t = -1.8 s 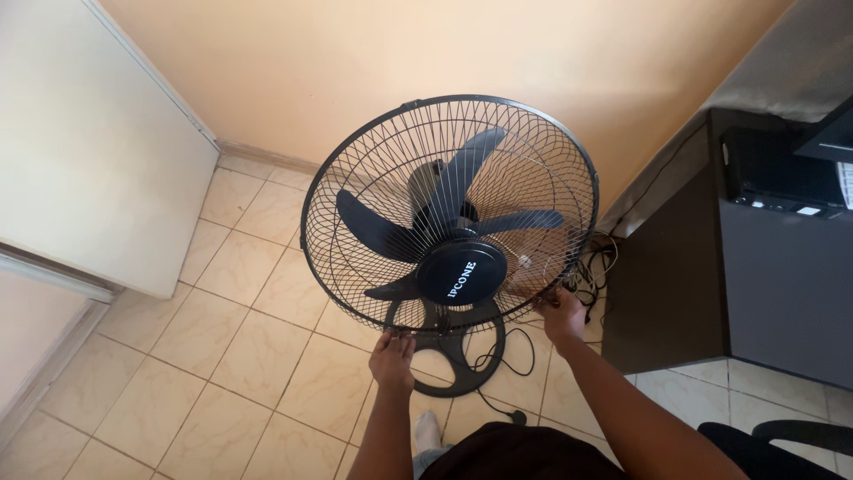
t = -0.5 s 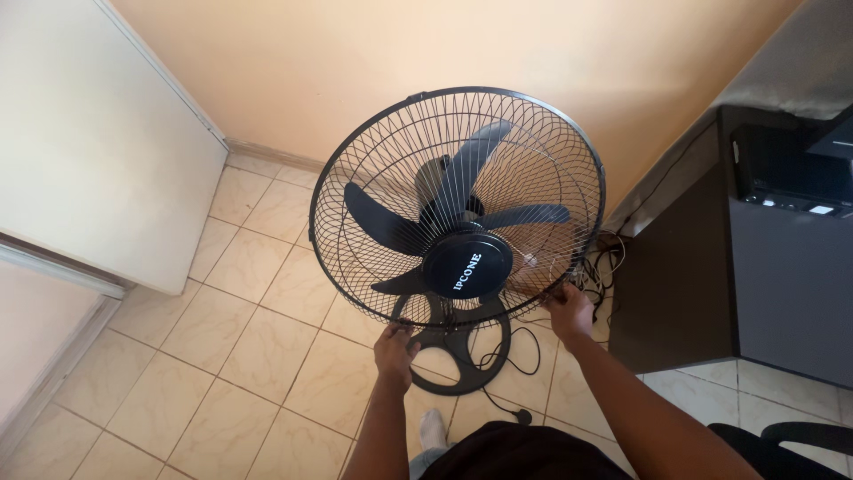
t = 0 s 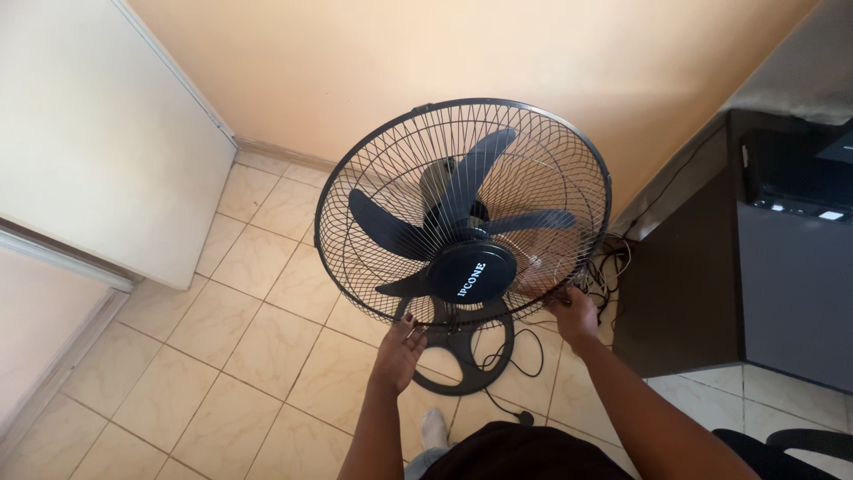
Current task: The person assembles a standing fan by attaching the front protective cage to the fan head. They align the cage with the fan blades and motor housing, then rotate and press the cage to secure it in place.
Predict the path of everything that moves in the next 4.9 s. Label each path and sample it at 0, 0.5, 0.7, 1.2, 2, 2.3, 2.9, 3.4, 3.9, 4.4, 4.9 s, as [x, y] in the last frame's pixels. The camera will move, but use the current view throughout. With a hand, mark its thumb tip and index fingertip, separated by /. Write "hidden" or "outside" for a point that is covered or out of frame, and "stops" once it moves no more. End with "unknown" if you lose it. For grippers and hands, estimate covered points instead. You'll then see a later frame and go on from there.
left hand: [406, 319]/[412, 314] [411, 305]/[413, 321] stops

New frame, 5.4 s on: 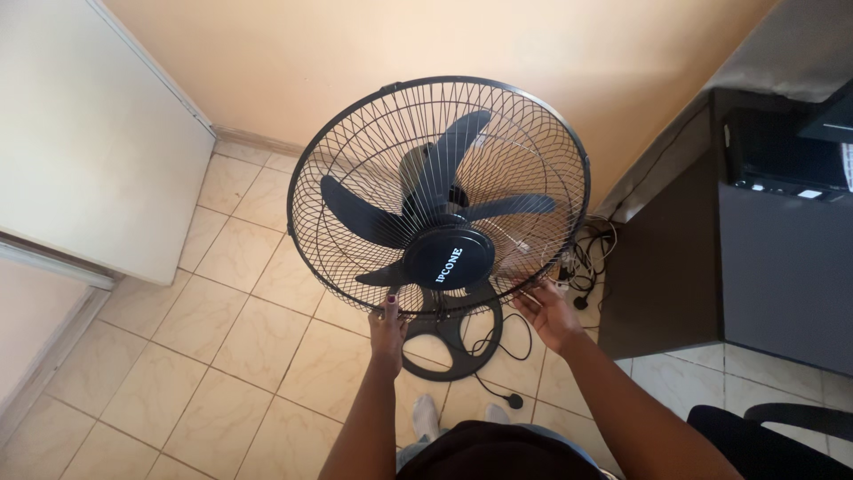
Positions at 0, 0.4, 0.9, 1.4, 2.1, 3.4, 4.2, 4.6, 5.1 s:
right hand: [537, 288]/[529, 276] [535, 287]/[531, 277] [536, 285]/[528, 278] [539, 284]/[527, 280] [539, 289]/[533, 285] [524, 281]/[524, 284] [526, 281]/[524, 283] [526, 282]/[523, 282] [517, 285]/[514, 281]

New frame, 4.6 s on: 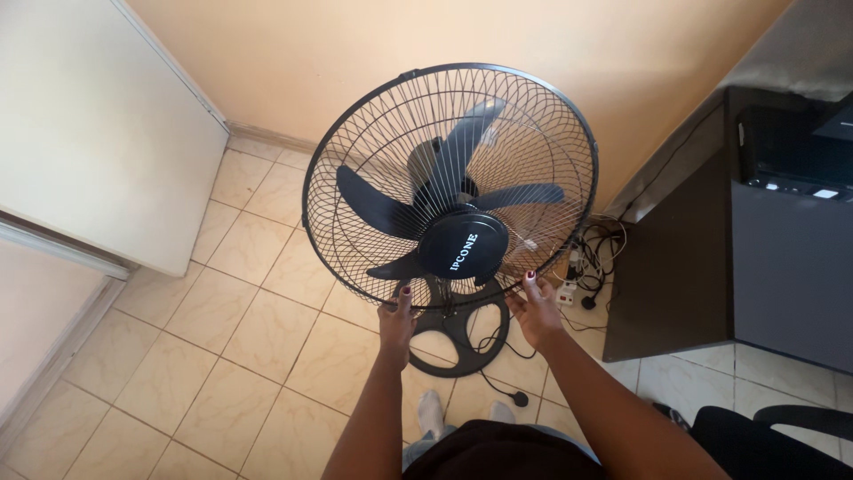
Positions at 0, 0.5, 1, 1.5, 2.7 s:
left hand: [407, 287]/[403, 299] [399, 285]/[394, 298] [398, 283]/[396, 296] [365, 270]/[301, 263] [377, 290]/[326, 284]

